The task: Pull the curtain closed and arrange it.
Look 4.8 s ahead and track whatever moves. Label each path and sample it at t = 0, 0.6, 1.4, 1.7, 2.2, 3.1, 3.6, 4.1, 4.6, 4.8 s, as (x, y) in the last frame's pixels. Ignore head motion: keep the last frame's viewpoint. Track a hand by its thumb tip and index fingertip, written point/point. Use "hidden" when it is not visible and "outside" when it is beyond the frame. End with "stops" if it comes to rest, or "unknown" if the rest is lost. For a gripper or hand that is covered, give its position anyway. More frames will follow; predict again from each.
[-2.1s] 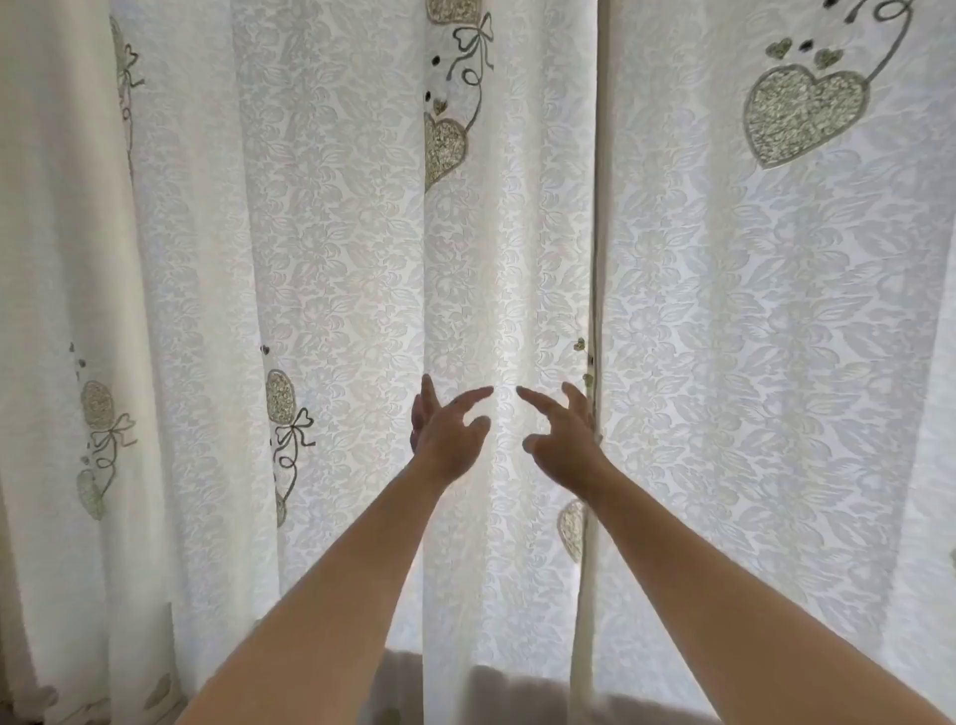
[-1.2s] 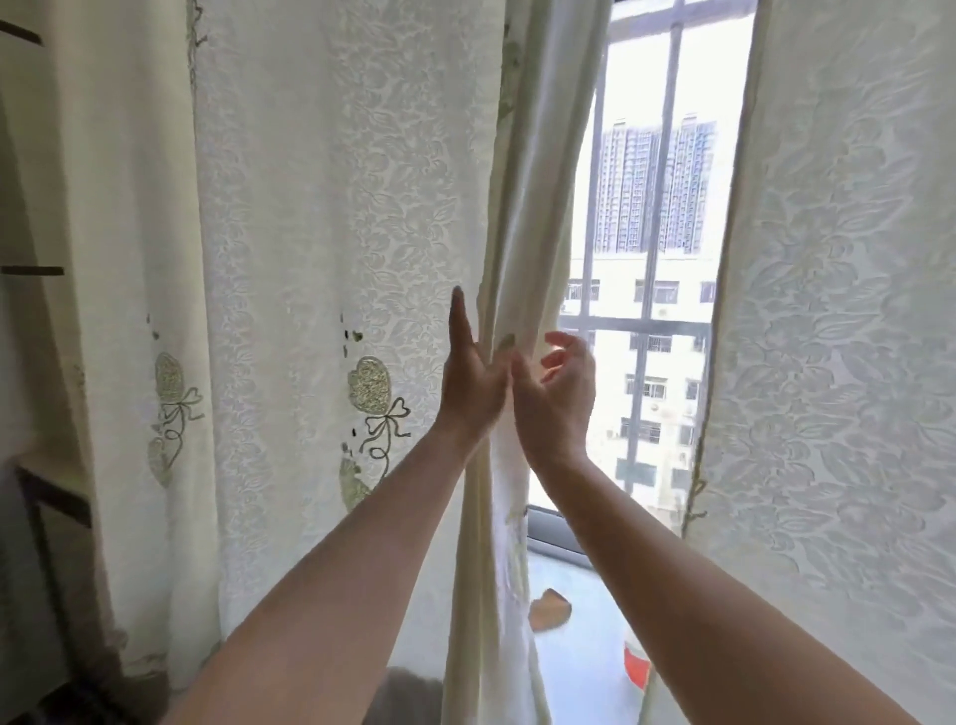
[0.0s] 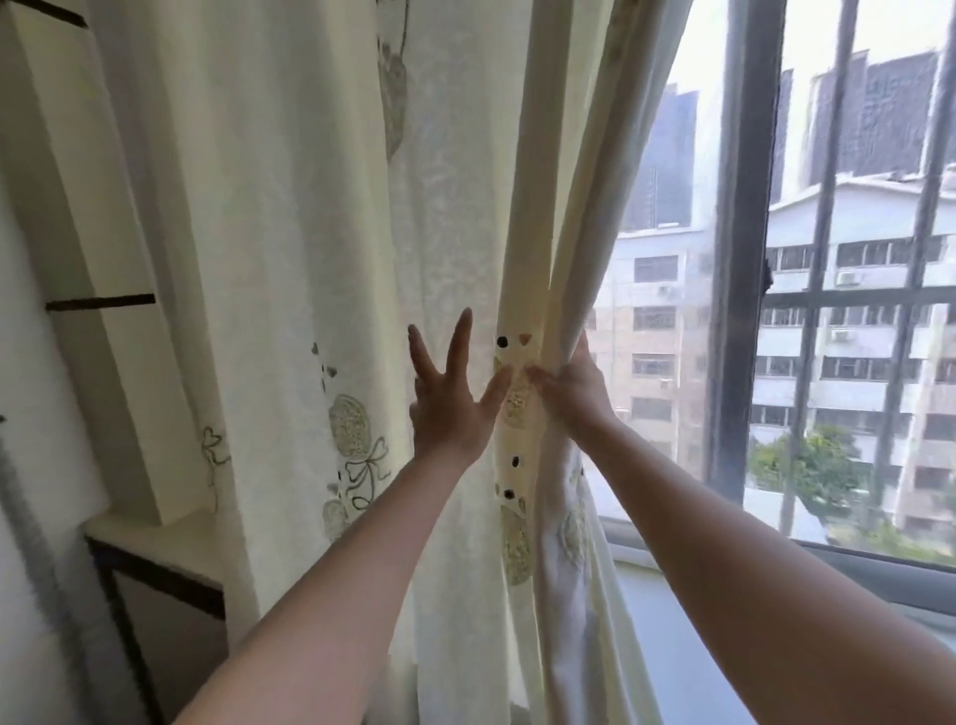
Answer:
cream curtain with heart embroidery: (403, 344) (314, 345) (263, 356) (219, 355) (186, 350) (114, 336) (65, 331) (41, 336) (50, 343) (85, 351)
left hand: (520, 362)/(466, 306) (368, 342)/(327, 288) (246, 350)/(211, 313) (222, 353)/(208, 310) (188, 347)/(170, 302) (111, 342)/(94, 303) (62, 344)/(48, 311) (42, 346)/(12, 310) (121, 374)/(134, 367) (170, 383)/(176, 388)
right hand: (525, 367)/(549, 322) (355, 421)/(406, 354) (302, 394)/(311, 358) (259, 389)/(270, 357) (204, 380)/(221, 357) (146, 335)/(209, 331) (95, 356)/(117, 325) (74, 360)/(98, 339) (176, 385)/(188, 375) (238, 398)/(253, 392)

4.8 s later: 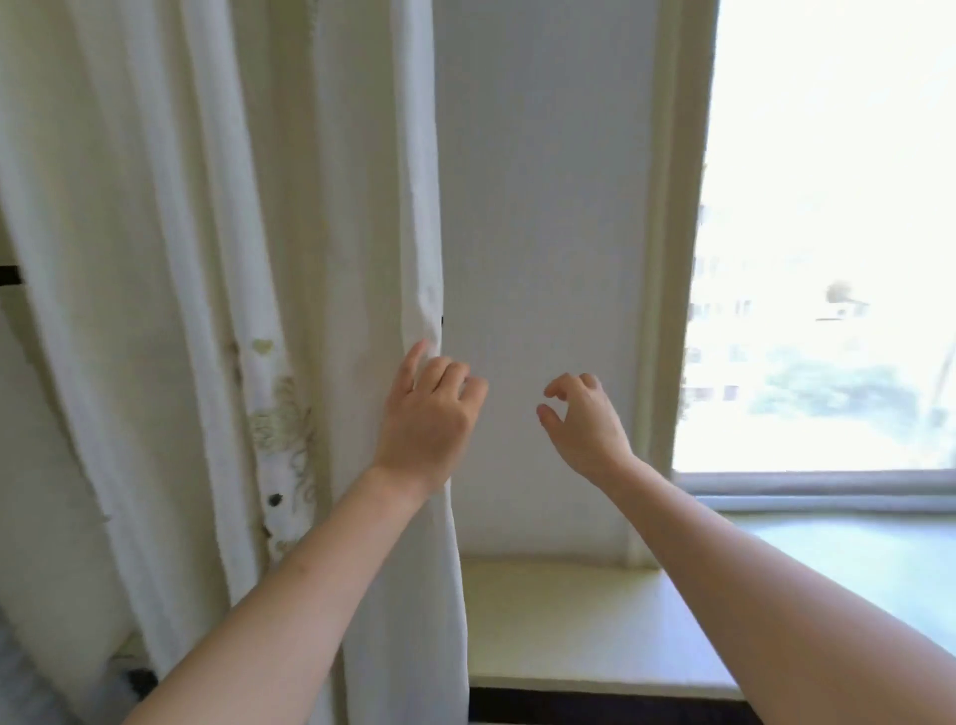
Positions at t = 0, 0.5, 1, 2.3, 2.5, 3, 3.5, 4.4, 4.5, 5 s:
left hand: (439, 393)/(456, 400) outside outside outside outside outside outside outside outside outside
right hand: (543, 402)/(548, 390) outside outside outside outside outside outside unknown

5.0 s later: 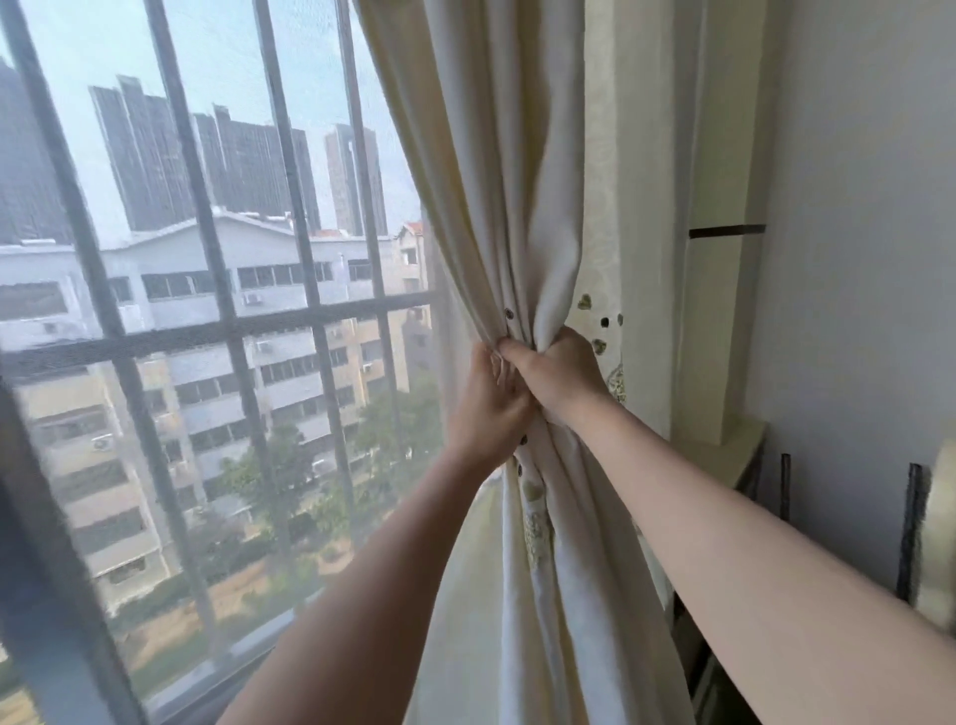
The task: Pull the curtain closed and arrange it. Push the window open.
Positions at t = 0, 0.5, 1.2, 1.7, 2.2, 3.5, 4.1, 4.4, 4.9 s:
cream curtain with heart embroidery: (545, 344) (597, 328) (628, 299) (672, 278) (691, 289) (724, 310) (728, 330) stops
sliding mesh window screen: (246, 329) (246, 329) (246, 329) (246, 329) (246, 329) (246, 329) (246, 329) (267, 357) (230, 363)
left hand: (542, 382)/(528, 337) (531, 360)/(501, 324) (614, 350)/(593, 307) (658, 335)/(636, 290) (666, 345)/(643, 302) (669, 363)/(642, 317) (547, 403)/(543, 399) (451, 449)/(467, 421) (391, 474)/(431, 426)
right hand: (490, 333)/(506, 341) (609, 279)/(673, 250) (594, 298)/(599, 277) (648, 291)/(664, 246) (672, 290)/(661, 251) (686, 312)/(688, 275) (541, 341)/(549, 367) (504, 381)/(507, 352) (472, 358)/(483, 359)

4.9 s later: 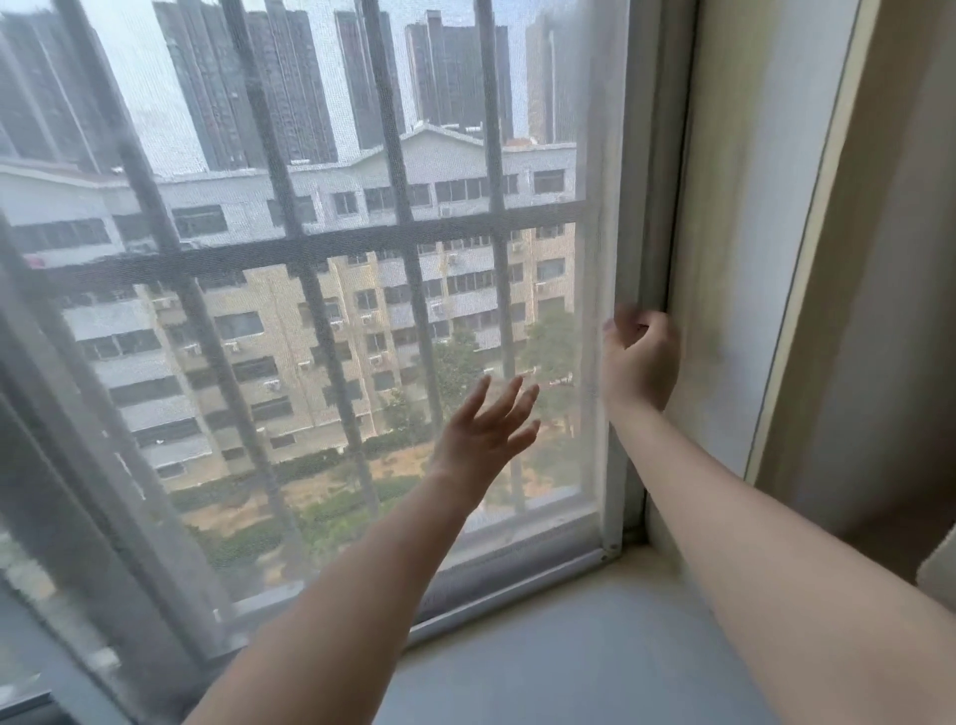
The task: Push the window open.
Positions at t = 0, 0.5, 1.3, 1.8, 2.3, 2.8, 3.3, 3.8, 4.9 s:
sliding mesh window screen: (344, 284) (248, 302) (39, 339) outside outside outside stops
left hand: (472, 460)/(535, 407) (403, 476)/(418, 446) (101, 585)/(175, 504) outside outside outside unknown
right hand: (615, 316)/(635, 318) (507, 337)/(541, 338) (228, 406)/(283, 396) (42, 444)/(121, 434) outside outside outside unknown

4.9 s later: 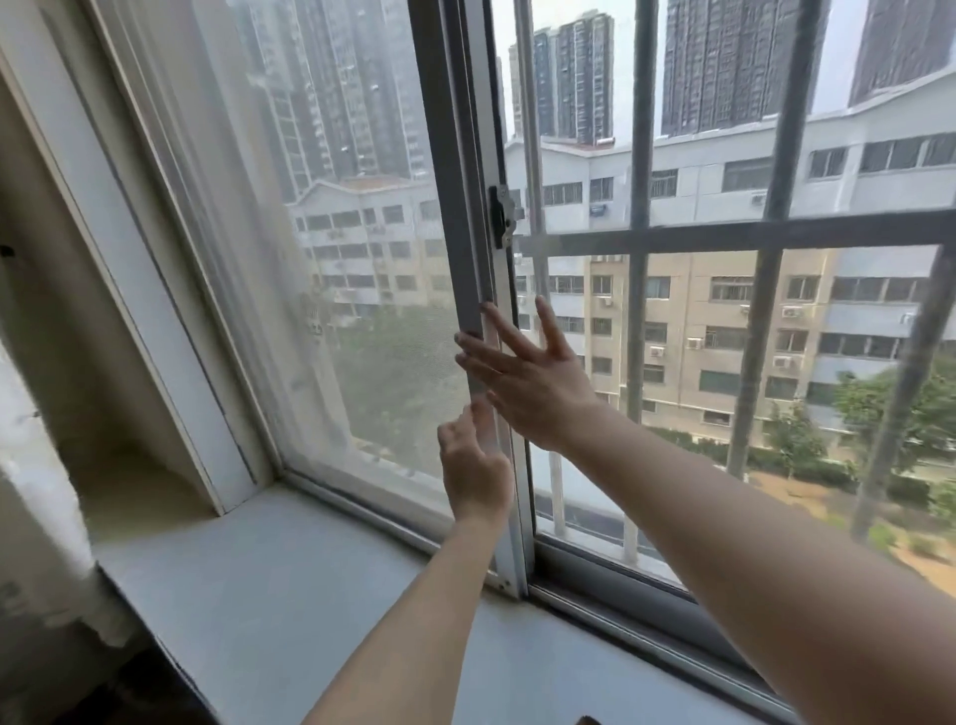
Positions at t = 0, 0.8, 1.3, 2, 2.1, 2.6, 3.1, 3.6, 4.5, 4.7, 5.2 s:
sliding mesh window screen: (358, 269) (462, 295) (576, 319) (747, 328) (767, 329) (423, 382) stops
sliding glass pane with sticker: (366, 262) (366, 262) (366, 262) (366, 262) (366, 262) (366, 262) (366, 262) (366, 262) (320, 293) (323, 296) (327, 302)
left hand: (483, 415)/(487, 397) (672, 498)/(687, 464) (884, 602)/(922, 540) outside outside outside (503, 536)/(493, 499) (359, 450)/(346, 422) (335, 384)/(303, 362) stops
right hand: (482, 391)/(451, 345) (722, 430)/(704, 402) outside outside outside outside (555, 482)/(572, 469) (383, 420)/(380, 404) (310, 351)/(283, 302) stops

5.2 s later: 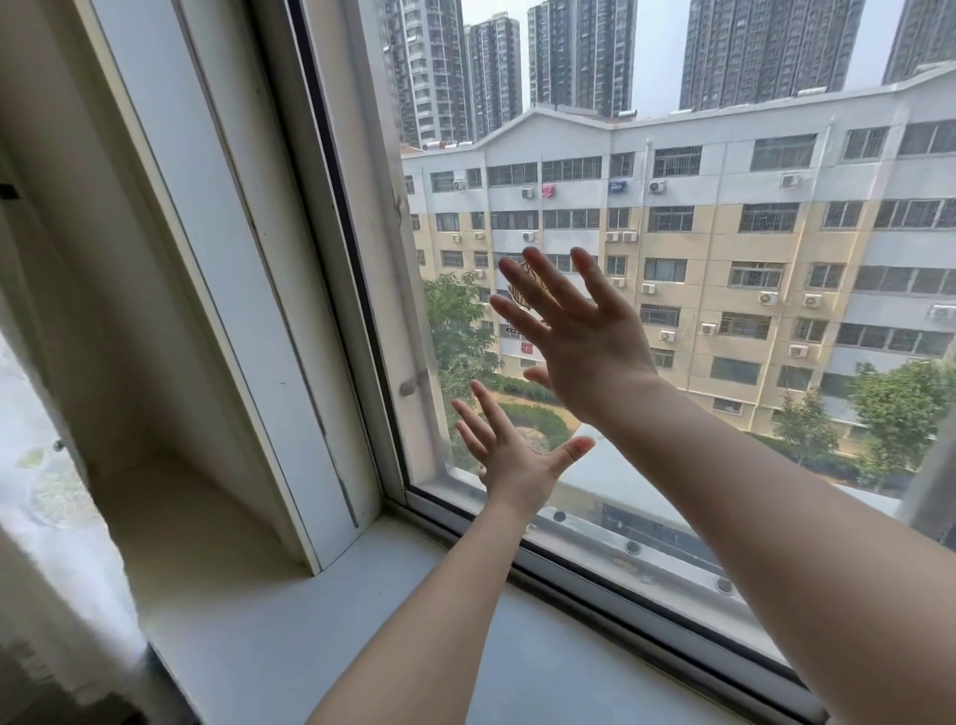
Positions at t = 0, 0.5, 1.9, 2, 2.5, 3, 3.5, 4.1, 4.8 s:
sliding glass pane with sticker: (635, 284) (653, 296) (691, 296) (713, 302) (843, 332) outside outside outside outside
left hand: (601, 434)/(478, 376) (662, 454)/(517, 389) (453, 372)/(425, 366) (468, 378)/(439, 370) (599, 416)/(543, 388) (766, 476)/(668, 418) (905, 528)/(801, 452) outside/(900, 471) unknown
right hand: (512, 362)/(486, 280) (562, 377)/(536, 287) (449, 353)/(406, 293) (458, 363)/(420, 289) (604, 398)/(574, 308) (740, 440)/(712, 343) (835, 468)/(795, 381) (942, 454)/(898, 406) unknown

